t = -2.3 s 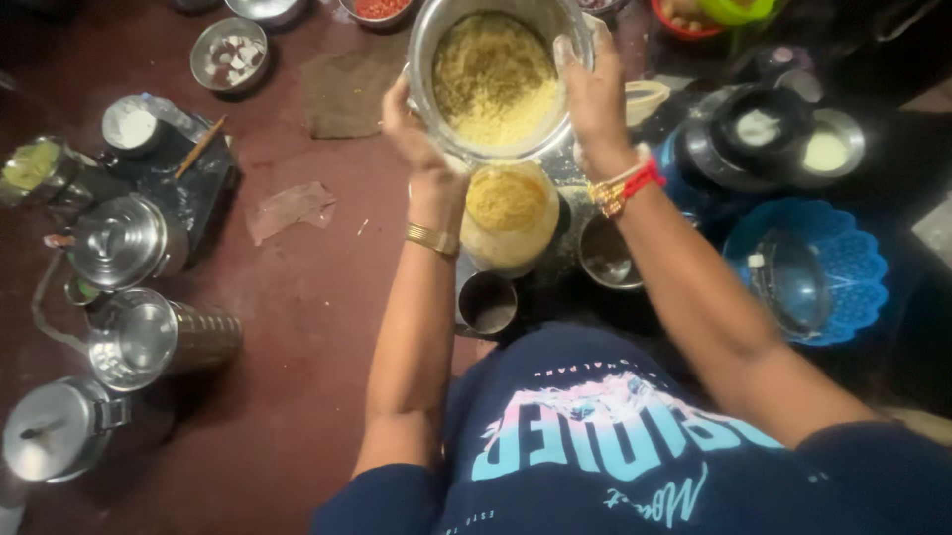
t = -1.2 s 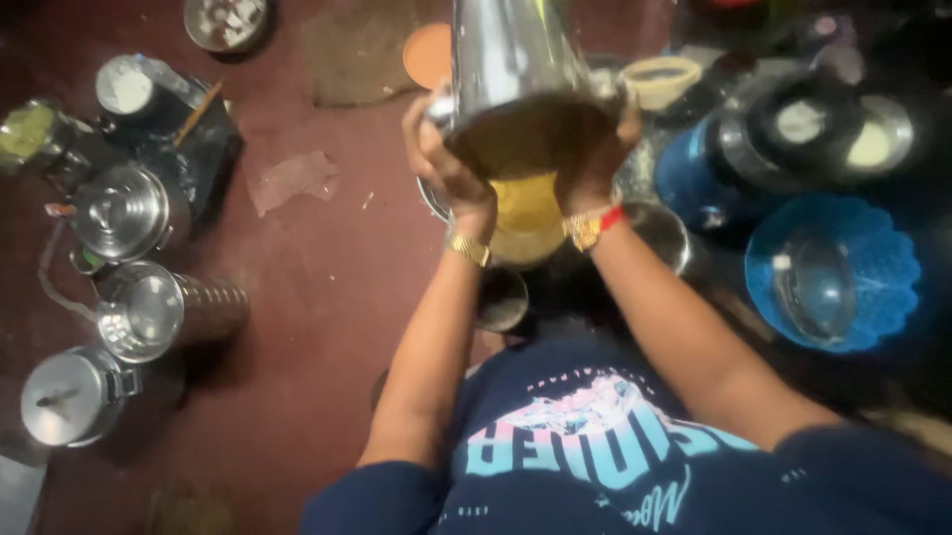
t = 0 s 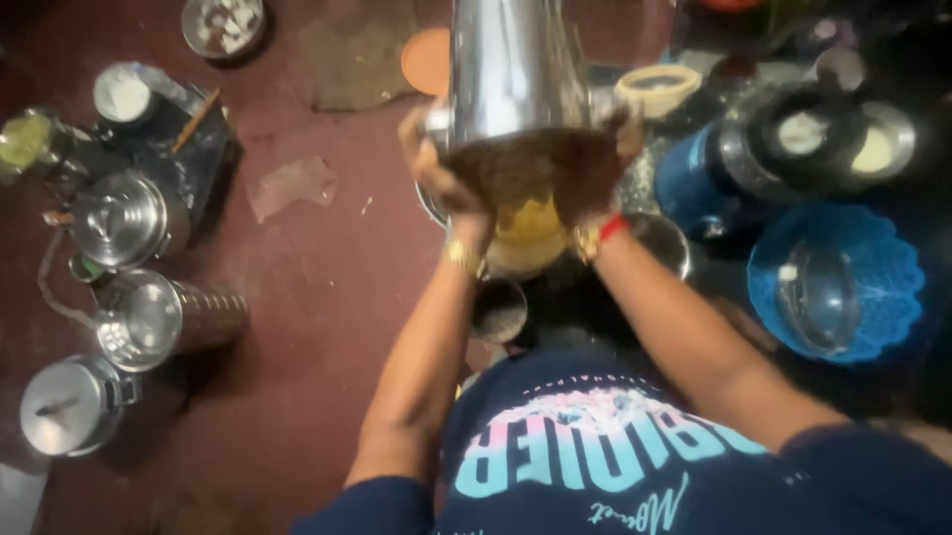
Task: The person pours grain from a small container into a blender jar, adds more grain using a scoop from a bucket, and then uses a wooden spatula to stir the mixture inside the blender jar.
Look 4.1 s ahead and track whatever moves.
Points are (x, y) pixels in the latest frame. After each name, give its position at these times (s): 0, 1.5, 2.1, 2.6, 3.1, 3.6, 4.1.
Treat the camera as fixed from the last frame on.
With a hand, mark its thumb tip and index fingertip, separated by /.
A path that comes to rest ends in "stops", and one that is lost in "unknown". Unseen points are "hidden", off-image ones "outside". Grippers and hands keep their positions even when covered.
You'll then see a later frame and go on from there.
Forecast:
steel blender jar: (518, 97) (521, 97) (525, 91) (529, 65) (533, 80) (523, 67) (522, 48)
right hand: (614, 111)/(616, 88) (616, 99)/(607, 98) (619, 93)/(623, 79) (612, 104)/(609, 92) (602, 118)/(596, 105) (614, 110)/(615, 94) (608, 108)/(620, 91)

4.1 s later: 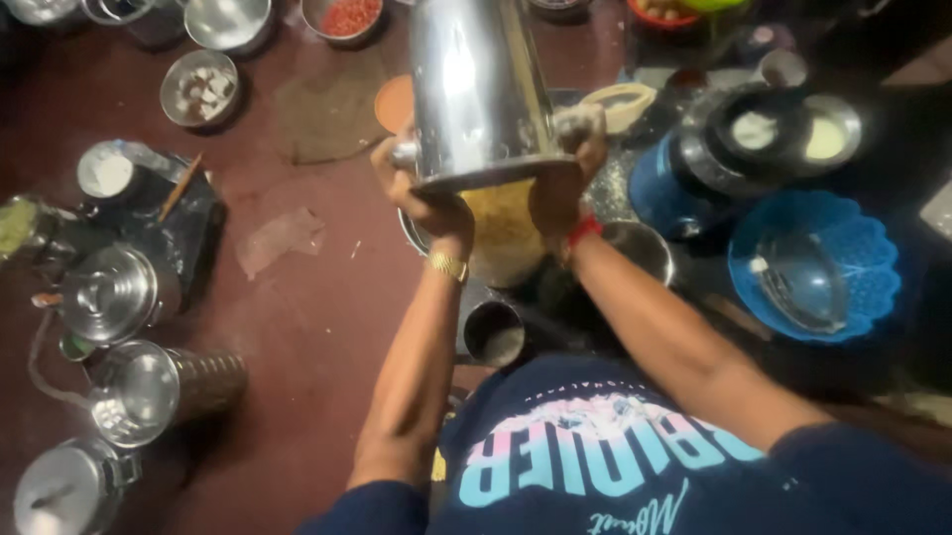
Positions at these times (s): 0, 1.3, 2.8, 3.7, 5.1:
steel blender jar: (482, 97) (457, 97) outside outside outside
small steel scoop cup: hidden hidden (430, 500) (472, 452) (473, 485)
left hand: (410, 188)/(422, 163) (401, 142)/(390, 135) outside outside outside
right hand: (570, 139)/(580, 123) (574, 143)/(554, 133) (443, 208)/(435, 205) (489, 452)/(470, 424) (518, 458)/(497, 464)

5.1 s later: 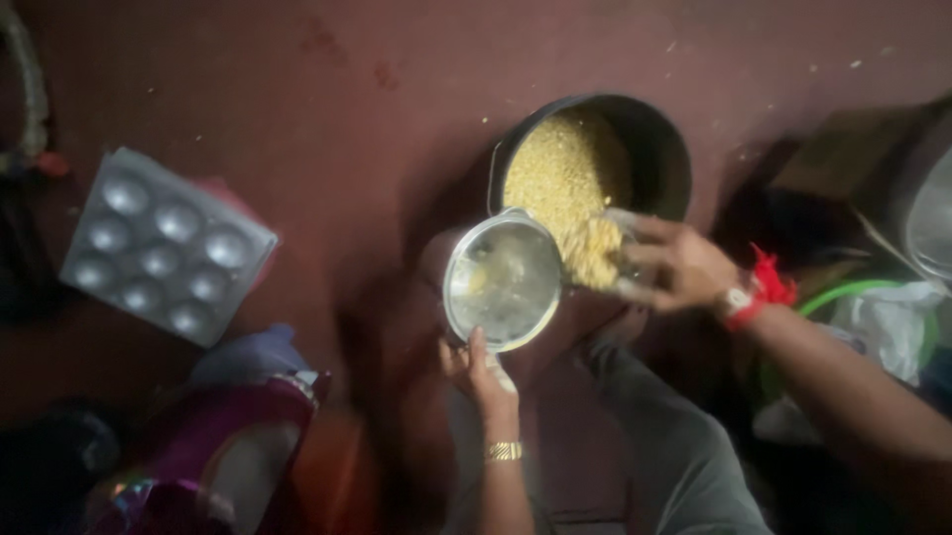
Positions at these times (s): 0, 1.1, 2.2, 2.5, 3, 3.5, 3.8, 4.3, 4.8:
steel blender jar: (503, 281) (487, 269) (505, 204) (510, 204) (497, 208) (501, 203) (511, 219) (506, 243) (533, 228)
small steel scoop cup: (613, 250) (552, 188) (648, 171) (633, 122) (620, 98) (533, 247) (631, 207) (596, 134) (652, 223)
left hand: (476, 331)/(456, 323) (460, 321)/(458, 309) (476, 255)/(468, 253) (479, 254)/(472, 250) (470, 258)/(464, 257) (482, 259)/(470, 252) (484, 262)/(475, 256) (476, 292)/(470, 282) (502, 277)/(494, 274)
right hand: (617, 282)/(608, 257) (537, 198)/(547, 190) (636, 158)/(634, 131) (622, 120)/(648, 104) (615, 133)/(625, 122) (513, 216)/(522, 187) (629, 182)/(629, 150) (578, 131)/(588, 129) (647, 253)/(656, 196)

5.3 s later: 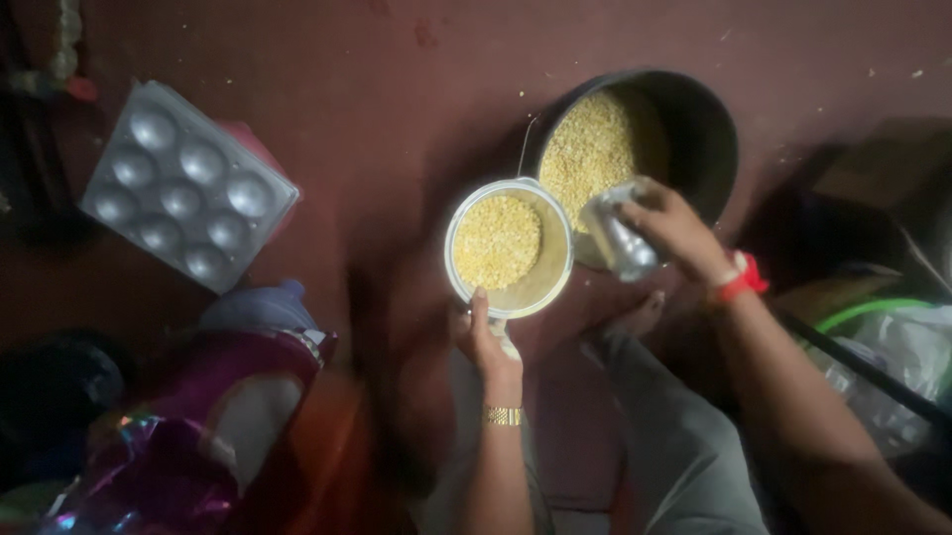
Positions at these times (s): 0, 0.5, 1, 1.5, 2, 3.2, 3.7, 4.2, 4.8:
steel blender jar: (509, 248) (494, 261) (509, 238) (490, 240) (516, 224) outside outside outside outside
small steel scoop cup: (620, 233) (604, 144) (611, 260) (594, 248) (584, 205) (584, 205) hidden hidden hidden
left hand: (479, 294)/(473, 288) (467, 310)/(461, 301) (479, 285)/(469, 278) (464, 279)/(455, 274) (467, 235)/(471, 223) outside outside outside outside
right hand: (625, 209)/(629, 187) (587, 140)/(602, 134) (618, 301)/(608, 258) (597, 223)/(584, 217) (585, 308)/(597, 253) outside outside outside (827, 488)/(846, 504)

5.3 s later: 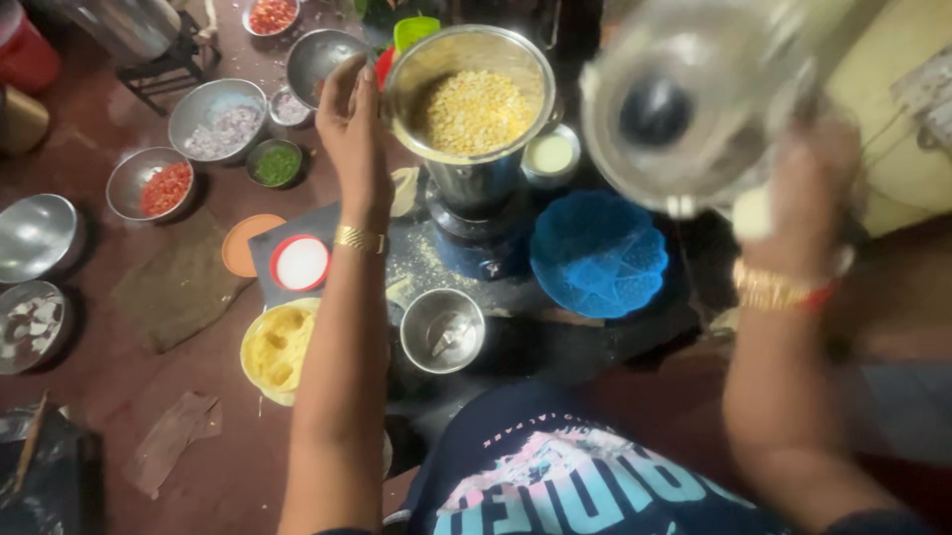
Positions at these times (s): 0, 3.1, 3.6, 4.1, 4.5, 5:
clear domed blender lid: (699, 104) hidden hidden (392, 73) (361, 26) (359, 41)
wooden-handled spatula: (556, 315) (523, 298) (558, 285) (548, 305) (622, 235) (610, 61)
right hand: (758, 138)/(782, 92) (520, 292)/(516, 285) (561, 289)/(559, 276) (577, 333)/(577, 314) (666, 303)/(674, 270) (669, 51)/(712, 18)

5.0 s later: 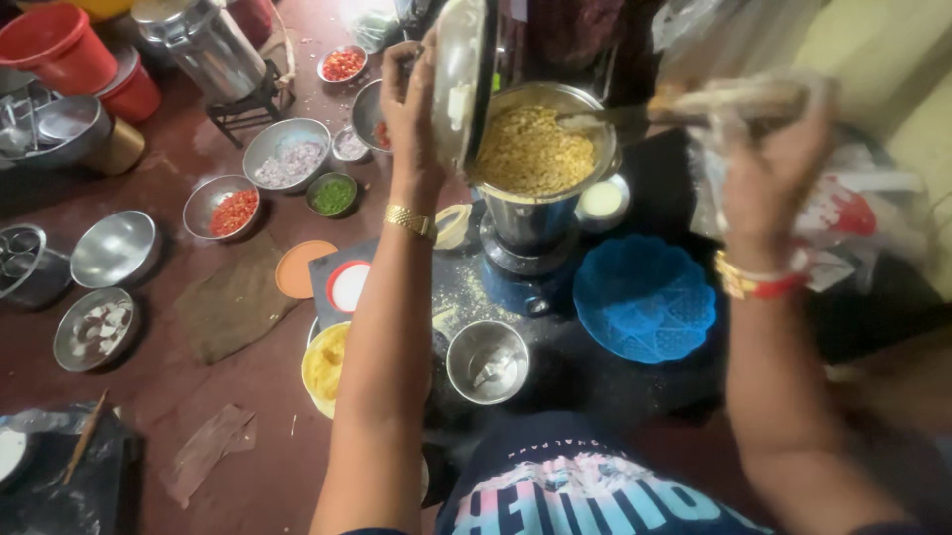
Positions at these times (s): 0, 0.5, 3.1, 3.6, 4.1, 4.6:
wooden-handled spatula: (677, 108) (565, 87) (569, 86) (536, 102) (560, 112) (620, 110)
right hand: (729, 104)/(773, 75) (589, 60)/(591, 17) (595, 66)/(601, 56) (565, 80)/(561, 77) (601, 75)/(605, 57) (678, 68)/(678, 63)

